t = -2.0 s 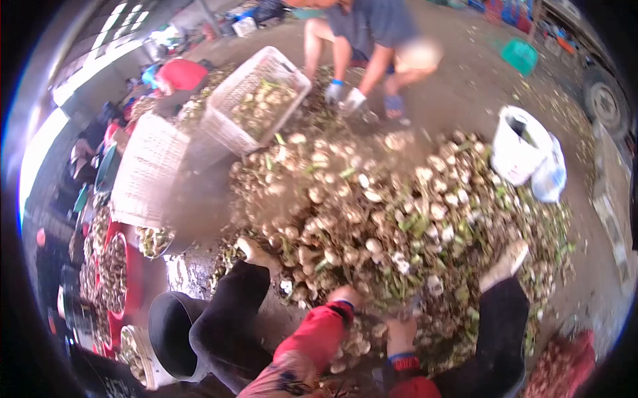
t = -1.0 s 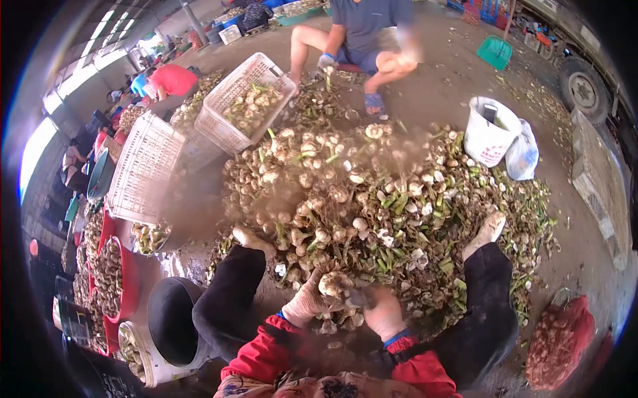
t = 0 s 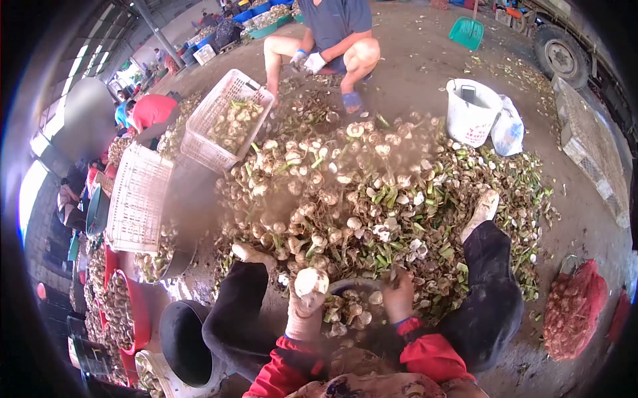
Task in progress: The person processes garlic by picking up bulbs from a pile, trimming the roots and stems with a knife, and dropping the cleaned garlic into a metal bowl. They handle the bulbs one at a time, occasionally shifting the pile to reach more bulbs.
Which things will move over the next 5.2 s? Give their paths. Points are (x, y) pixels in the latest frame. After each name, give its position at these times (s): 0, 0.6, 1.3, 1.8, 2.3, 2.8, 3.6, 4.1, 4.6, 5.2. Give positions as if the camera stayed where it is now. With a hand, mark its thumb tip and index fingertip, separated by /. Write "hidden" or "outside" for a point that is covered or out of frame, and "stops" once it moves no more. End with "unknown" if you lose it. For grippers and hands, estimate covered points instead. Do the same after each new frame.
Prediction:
metal trimming knife: (393, 276) (369, 285) (400, 264) hidden hidden hidden (428, 259) (368, 286) (364, 292) (374, 288)
small garlic bulb with long stem: hidden hidden hidden hidden hidden hidden (368, 239) (371, 267) (359, 280) (342, 267)
left hand: (318, 291)/(311, 275) (326, 297)/(338, 282) (356, 228)/(348, 224) (446, 157)/(444, 161) (361, 253)/(354, 251) (357, 236)/(349, 231) (373, 250)/(370, 229) (355, 256)/(374, 260) (348, 268)/(364, 272) (340, 264)/(349, 258)
right hand: (384, 281)/(388, 275) (377, 291)/(379, 286) (377, 275)/(381, 271) (399, 272)/(404, 269) (406, 274)/(403, 270) (386, 272)/(391, 265) (398, 271)/(403, 264) (391, 290)/(389, 282) (390, 293)/(390, 289) (379, 293)/(382, 279)

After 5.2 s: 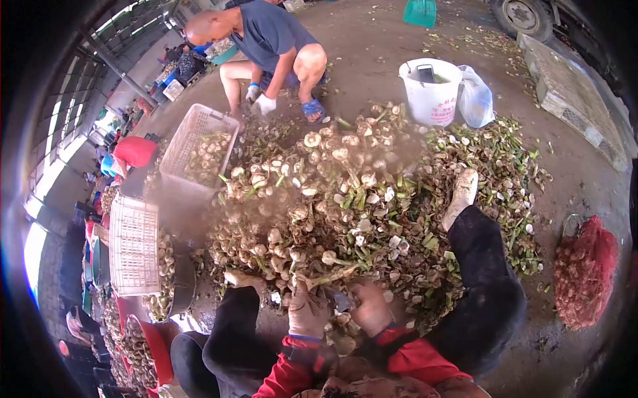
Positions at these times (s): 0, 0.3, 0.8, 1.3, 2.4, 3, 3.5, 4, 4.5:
metal trimming knife: (341, 298) (368, 290) (378, 264) (355, 279) (338, 292) (380, 276) (378, 268) (343, 288) (330, 313)
small garlic bulb with long stem: (302, 284) (313, 290) hidden hidden hidden hidden hidden hidden hidden
garlic bulb with thin stem: hidden hidden hidden (314, 260) (292, 292) (329, 307) hidden hidden hidden
small muddy garlic bulb: hidden hidden hidden hidden hidden hidden (321, 253) (324, 278) (326, 300)
left hand: (298, 282)/(309, 273) (315, 296)/(325, 284) (335, 252)/(329, 257) (318, 269)/(323, 252) (284, 293)/(299, 281) (331, 309)/(331, 294) (321, 256)/(316, 252) (326, 277)/(330, 270) (314, 292)/(329, 292)
right hand: (348, 302)/(348, 288) (376, 285)/(378, 282) (360, 276)/(365, 272) (357, 285)/(361, 275) (356, 300)/(358, 290) (370, 284)/(370, 284) (362, 279)/(362, 277) (349, 295)/(349, 280) (344, 310)/(344, 302)

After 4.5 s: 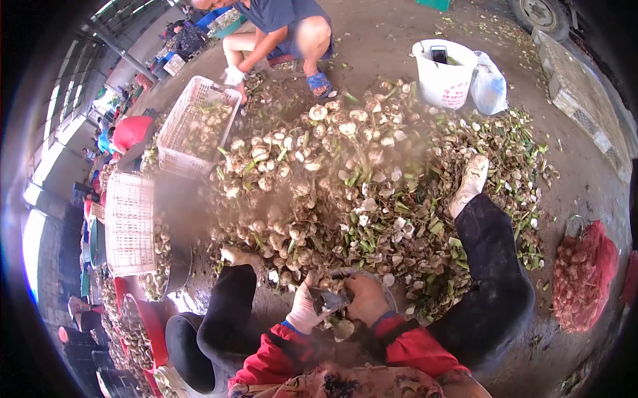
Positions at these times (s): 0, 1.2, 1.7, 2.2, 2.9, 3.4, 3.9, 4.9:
metal trimming knife: (331, 298) (383, 252) (377, 253) (321, 291) (394, 259) (339, 289) (379, 254) hidden
garlic bulb with green stem: hidden (303, 254) (302, 237) (320, 275) (317, 294) (306, 276) hidden hidden
left hand: (316, 276)/(332, 275) (296, 268)/(299, 264) (298, 239)/(305, 233) (309, 269)/(320, 259) (303, 283)/(319, 278) (304, 285)/(312, 271) (310, 247)/(303, 239) (400, 109)/(411, 98)
right hand: (346, 294)/(346, 286) (370, 269)/(372, 263) (360, 271)/(362, 267) (344, 294)/(342, 283) (387, 266)/(390, 261) (346, 287)/(344, 276) (365, 271)/(369, 266) (379, 260)/(383, 253)

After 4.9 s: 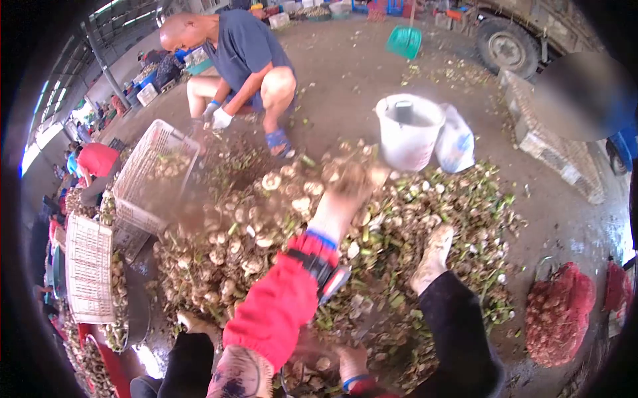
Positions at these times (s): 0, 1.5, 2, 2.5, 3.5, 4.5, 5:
metal trimming knife: hidden (357, 324) (337, 331) (319, 371) (333, 354) (327, 344) (335, 333)
round garlic bulb: hidden hidden (303, 337) (277, 372) (263, 386) hidden hidden
garlic bulb with stem: hidden hidden hidden hidden hidden (253, 333) (283, 339)
left hand: (357, 199)/(370, 185) (264, 305)/(260, 303) (308, 354)/(310, 333) (258, 360)/(276, 356) (253, 387)/(262, 376) (257, 344)/(242, 332) (266, 354)/(266, 338)
right hand: (335, 345)/(340, 336) (326, 341)/(333, 332) (300, 347)/(316, 335) (315, 382)/(315, 372) (329, 360)/(332, 353) (316, 362)/(318, 356) (298, 352)/(301, 341)

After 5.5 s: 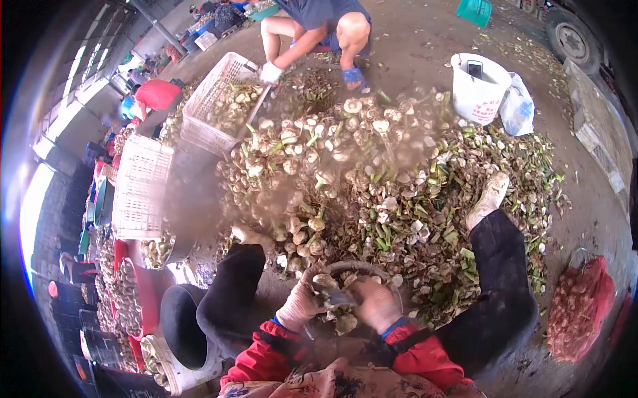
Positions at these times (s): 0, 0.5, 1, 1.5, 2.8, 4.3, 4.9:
metal trimming knife: (339, 297) (334, 303) (388, 268) (360, 283) (385, 247) (354, 275) (361, 272)
garlic bulb with stem: hidden hidden hidden hidden (341, 279) (311, 272) hidden
left hand: (326, 293)/(329, 271) (322, 284)/(336, 272) (325, 299)/(327, 277) (300, 279)/(331, 266) (348, 295)/(350, 262) (300, 276)/(329, 263) (312, 242)/(308, 236)
right hand: (354, 297)/(351, 287) (354, 304)/(350, 292) (382, 273)/(383, 269) (359, 289)/(360, 282) (356, 277)/(352, 264) (356, 292)/(360, 282) (366, 279)/(367, 272)

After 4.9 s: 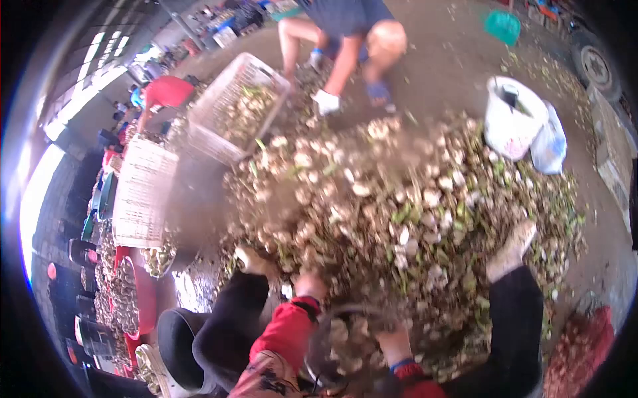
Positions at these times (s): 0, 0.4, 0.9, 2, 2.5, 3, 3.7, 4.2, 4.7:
metal trimming knife: (374, 333) (380, 333) (389, 333) (416, 313) (356, 349) (389, 316) (400, 316) (337, 354) (406, 315)
garlic bulb with green stem: hidden (327, 289) (344, 343) (332, 357) (317, 346) hidden hidden hidden hidden
large garlic bulb: hidden hidden hidden (327, 287) (327, 287) (327, 287) (348, 317) (340, 344) (318, 344)
left hand: (322, 281)/(317, 273) (318, 304)/(319, 295) (350, 352)/(355, 330) (324, 351)/(335, 340) (322, 354)/(333, 347) (321, 300)/(317, 284) (349, 336)/(351, 301) (346, 364)/(343, 327) (298, 329)/(315, 326)
right hand: (376, 330)/(378, 321) (372, 324)/(378, 313) (360, 354)/(362, 341) (407, 324)/(412, 319) (357, 355)/(356, 344) (374, 333)/(378, 328) (359, 337)/(363, 329) (365, 362)/(360, 348) (396, 332)/(403, 325)

